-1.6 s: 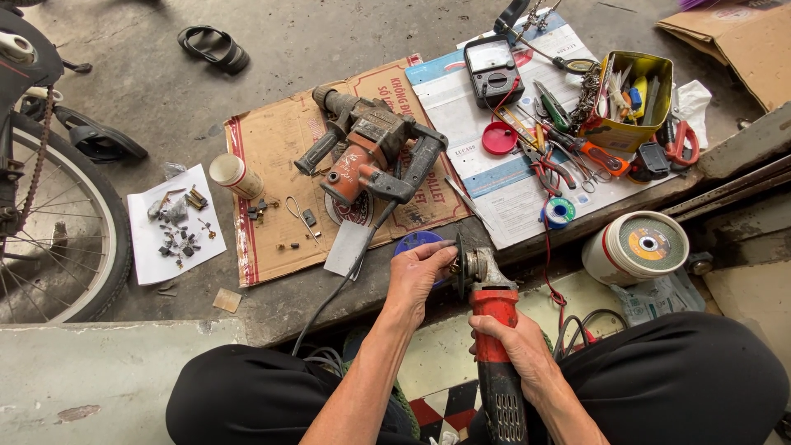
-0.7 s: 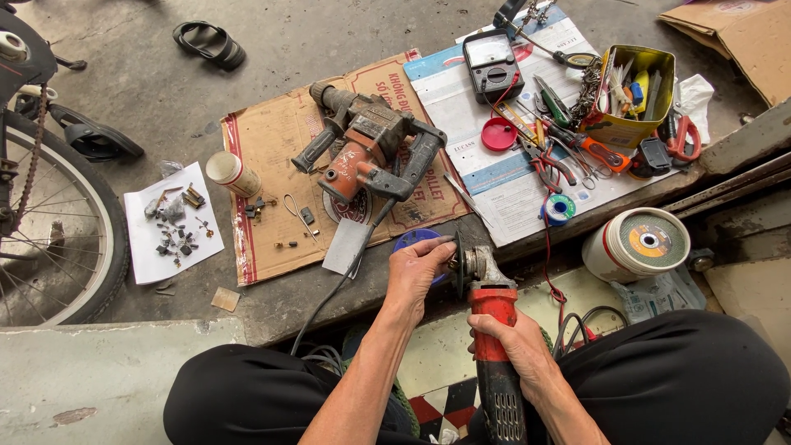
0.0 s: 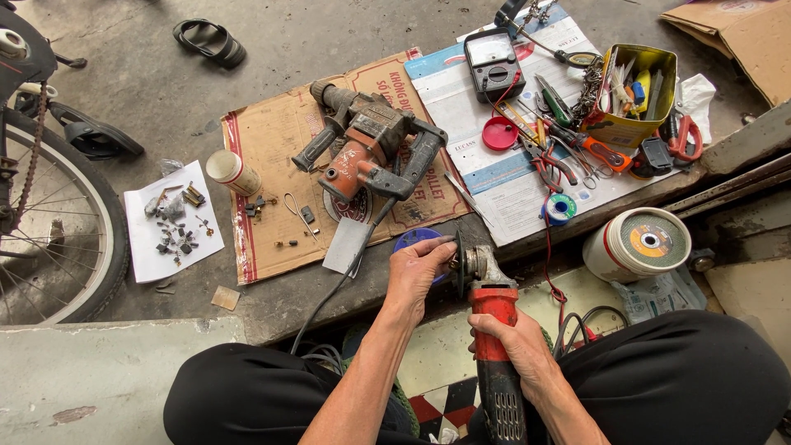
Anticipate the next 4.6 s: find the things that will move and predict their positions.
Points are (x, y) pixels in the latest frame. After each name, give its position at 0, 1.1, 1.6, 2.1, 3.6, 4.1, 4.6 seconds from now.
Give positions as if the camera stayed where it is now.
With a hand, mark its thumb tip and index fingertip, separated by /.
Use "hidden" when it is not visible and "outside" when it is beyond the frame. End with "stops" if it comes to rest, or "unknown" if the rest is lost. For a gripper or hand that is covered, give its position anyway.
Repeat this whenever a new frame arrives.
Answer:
small carbon brush: (454, 241) (433, 296) (437, 300) (439, 287) (450, 251) stops
left hand: (452, 249)/(453, 241) (428, 304)/(419, 273) (438, 317)/(423, 274) (435, 302)/(435, 282) (451, 257)/(443, 240) stops
right hand: (475, 321)/(477, 318) (490, 314)/(491, 313) (491, 312)/(492, 314) (490, 315)/(492, 315) (473, 326)/(475, 322) stops

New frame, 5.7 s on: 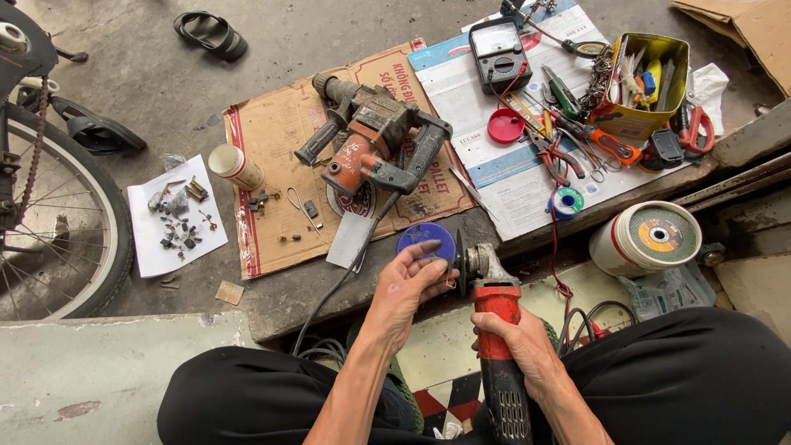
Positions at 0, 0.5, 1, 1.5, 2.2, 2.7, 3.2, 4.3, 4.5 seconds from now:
red and black angle grinder: (497, 336) (505, 333) (505, 335) (504, 334) (511, 341) (509, 350) (509, 344) (503, 342) (503, 343)
small carbon brush: (447, 271) (432, 289) (428, 289) (426, 284) (456, 253) (462, 267) (442, 255) (463, 245) (461, 245)
left hand: (440, 264)/(436, 244) (430, 301)/(418, 266) (430, 308)/(416, 265) (428, 306)/(421, 277) (457, 274)/(436, 231) (463, 289)/(448, 241) (432, 258)/(439, 248) (461, 253)/(463, 246) (461, 254)/(462, 246)
right hand: (478, 319)/(480, 316) (489, 310)/(492, 310) (490, 311)/(492, 311) (488, 310)/(491, 311) (496, 322)/(496, 325) (494, 331)/(495, 332) (495, 325)/(496, 326) (486, 323)/(489, 322) (483, 323)/(487, 322)

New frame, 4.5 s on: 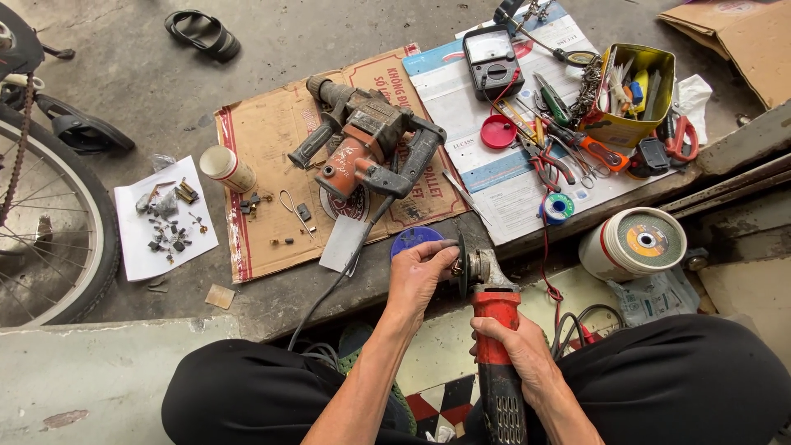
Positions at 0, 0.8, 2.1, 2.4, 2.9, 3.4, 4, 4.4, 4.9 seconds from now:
small carbon brush: (455, 245) (453, 244) (452, 253) (432, 279) (430, 300) (421, 292) stops
left hand: (455, 254)/(456, 246) (453, 253)/(455, 246) (451, 262)/(453, 255) (422, 280)/(427, 275) (422, 304)/(418, 275) (422, 309)/(420, 281) (423, 303)/(420, 280) (425, 297)/(423, 278) (425, 309)/(416, 275)

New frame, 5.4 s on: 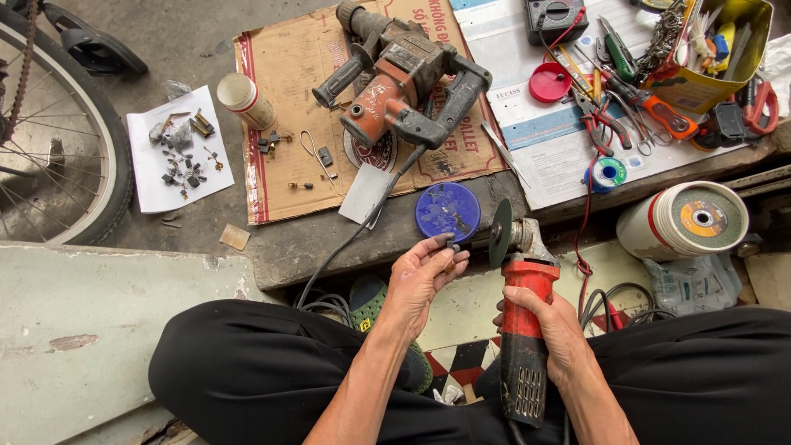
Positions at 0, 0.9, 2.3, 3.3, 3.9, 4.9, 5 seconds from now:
red and black angle grinder: (523, 318) (520, 317) (516, 319) (514, 319) (513, 315) (516, 279) (516, 279)
small carbon brush: (452, 246) (481, 214) (483, 215) (481, 214) (483, 206) (473, 174) (473, 174)
left hand: (448, 252)/(449, 239) (474, 219)/(475, 210) (481, 221)/(482, 215) (479, 220)/(480, 215) (480, 212)/(480, 205) (468, 172)/(471, 172) (467, 171)/(470, 171)
right hand: (511, 291)/(510, 292) (506, 295)/(505, 296) (500, 299)/(500, 296) (498, 298)/(499, 295) (498, 293)/(498, 290) (503, 258)/(502, 264) (503, 258)/(502, 263)

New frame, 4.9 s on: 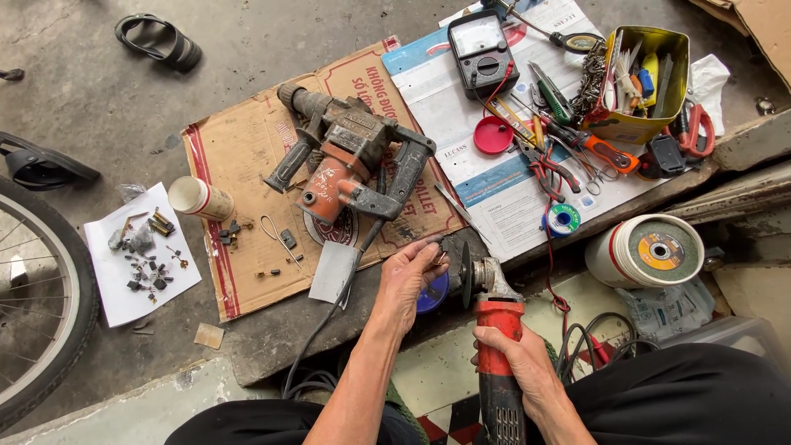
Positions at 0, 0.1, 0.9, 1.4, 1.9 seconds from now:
red and black angle grinder: (498, 350) (498, 349) (502, 355) (504, 363) (511, 377)
small carbon brush: (439, 246) (439, 246) (447, 251) (446, 285) (439, 331)
left hand: (433, 248)/(438, 243) (432, 246)/(436, 241) (435, 256)/(441, 249) (440, 294)/(431, 256) (440, 356)/(414, 285)
right hand: (482, 332)/(483, 332) (482, 331)/(483, 332) (487, 336)/(487, 337) (488, 343)/(490, 342) (496, 358)/(497, 358)

